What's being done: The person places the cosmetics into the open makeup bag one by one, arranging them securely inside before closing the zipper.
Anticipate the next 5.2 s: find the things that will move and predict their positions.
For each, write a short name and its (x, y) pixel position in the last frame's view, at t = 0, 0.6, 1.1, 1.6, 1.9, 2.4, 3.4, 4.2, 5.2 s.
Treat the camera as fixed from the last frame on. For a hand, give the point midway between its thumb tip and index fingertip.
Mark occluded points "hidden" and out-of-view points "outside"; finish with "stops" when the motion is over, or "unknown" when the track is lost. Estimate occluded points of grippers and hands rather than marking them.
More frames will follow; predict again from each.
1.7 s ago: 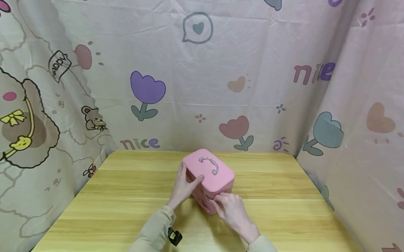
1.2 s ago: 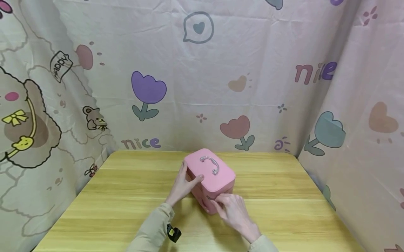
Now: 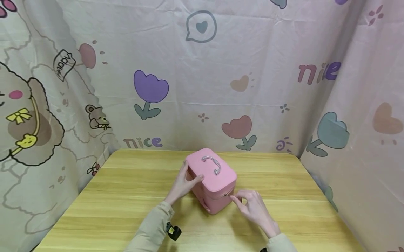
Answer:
left hand: (190, 168) (191, 166) (198, 172) (198, 172) (197, 171) (198, 171) (196, 169) (197, 171) (194, 169)
right hand: (229, 203) (225, 201) (224, 201) (219, 203) (216, 204) (218, 204) (228, 202) (223, 202) (211, 205)

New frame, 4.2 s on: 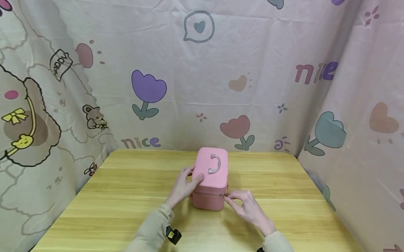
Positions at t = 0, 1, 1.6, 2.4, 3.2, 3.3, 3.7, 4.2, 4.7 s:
right hand: (221, 202) (209, 205) (212, 206) (221, 198) (225, 194) unknown

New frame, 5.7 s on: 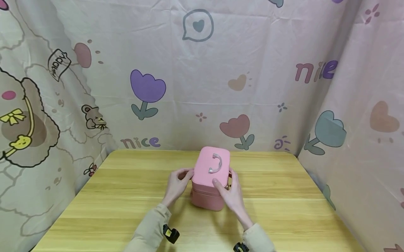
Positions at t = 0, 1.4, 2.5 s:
left hand: (190, 172) (189, 156) (186, 163)
right hand: (218, 175) (223, 174) (233, 175)

